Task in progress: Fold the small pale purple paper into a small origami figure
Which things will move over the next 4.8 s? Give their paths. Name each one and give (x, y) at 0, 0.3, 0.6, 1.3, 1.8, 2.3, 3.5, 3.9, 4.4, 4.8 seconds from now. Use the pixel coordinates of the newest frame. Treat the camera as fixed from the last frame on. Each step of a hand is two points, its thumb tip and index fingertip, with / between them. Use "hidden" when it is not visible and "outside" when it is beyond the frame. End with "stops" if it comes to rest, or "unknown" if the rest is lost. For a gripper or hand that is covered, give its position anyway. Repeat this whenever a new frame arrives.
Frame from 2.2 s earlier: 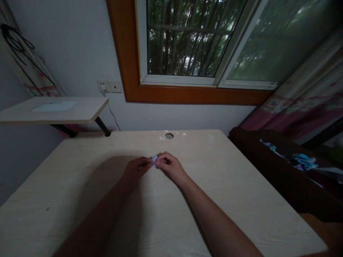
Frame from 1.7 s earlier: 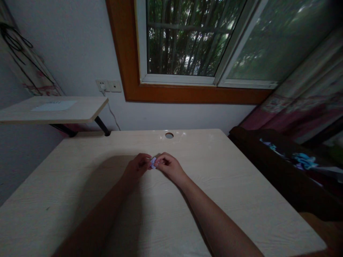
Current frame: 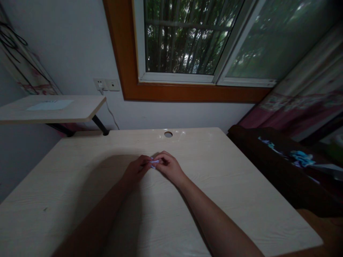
left hand: (151, 165)/(152, 162) (151, 165)/(150, 161) (150, 164)/(150, 161) (150, 164)/(150, 162) (151, 165)/(151, 162) (149, 164)/(149, 160) (149, 162)/(148, 155) (150, 163)/(147, 161) (151, 164)/(148, 162) (151, 165)/(149, 166)

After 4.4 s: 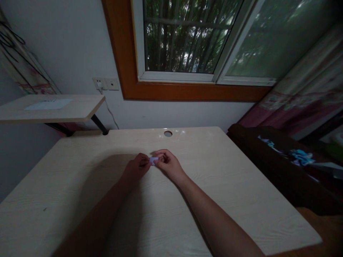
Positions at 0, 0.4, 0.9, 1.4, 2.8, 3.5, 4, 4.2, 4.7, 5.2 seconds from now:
left hand: (151, 164)/(148, 161) (151, 164)/(149, 166) (151, 164)/(148, 168) (149, 163)/(150, 158) (149, 164)/(148, 164) (149, 163)/(148, 164) (148, 161)/(148, 166) (150, 163)/(148, 167) (150, 165)/(148, 168) (151, 166)/(148, 170)

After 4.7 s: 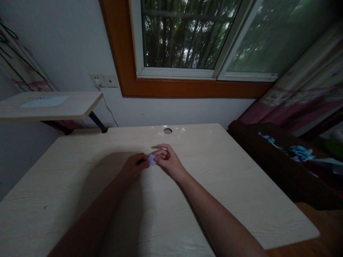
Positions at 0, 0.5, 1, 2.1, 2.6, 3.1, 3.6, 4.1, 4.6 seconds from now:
right hand: (155, 160)/(158, 148) (154, 161)/(158, 147) (153, 162)/(154, 151) (154, 160)/(155, 153) (154, 160)/(156, 153) (154, 160)/(154, 153) (153, 161)/(154, 154) (155, 159)/(156, 154) (156, 158)/(157, 154)

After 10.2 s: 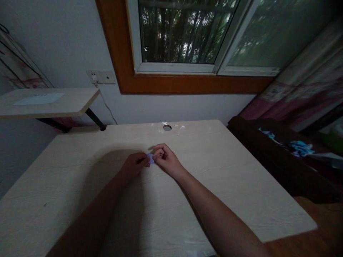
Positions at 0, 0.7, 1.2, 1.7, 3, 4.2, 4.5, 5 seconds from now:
right hand: (153, 158)/(154, 150) (154, 157)/(156, 150) (156, 155)/(158, 148) (156, 154)/(158, 147) (153, 160)/(154, 151) (155, 155)/(158, 148) (156, 155)/(159, 147) (157, 153)/(161, 147)

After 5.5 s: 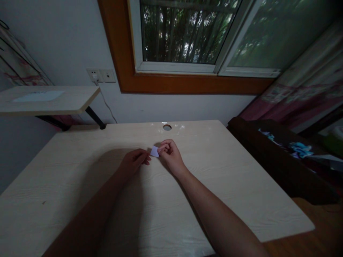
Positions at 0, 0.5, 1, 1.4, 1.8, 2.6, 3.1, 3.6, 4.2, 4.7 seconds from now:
small pale purple folded paper: (155, 151) (152, 153) (152, 154) (151, 155) (153, 158) (151, 159) (149, 155) (149, 158) (151, 154) (150, 157)
left hand: (148, 154)/(150, 157) (149, 157)/(149, 161) (147, 158)/(149, 161) (149, 158)/(149, 162) (149, 161)/(149, 166) (147, 160)/(146, 164) (147, 156)/(146, 162) stops
right hand: (159, 150)/(162, 145) (157, 152)/(159, 146) (156, 153)/(159, 146) (155, 154)/(157, 147) (152, 160)/(153, 150) (155, 157)/(157, 149) (153, 156)/(155, 148) (152, 158)/(154, 149) (156, 152)/(159, 145) (154, 157)/(155, 148)

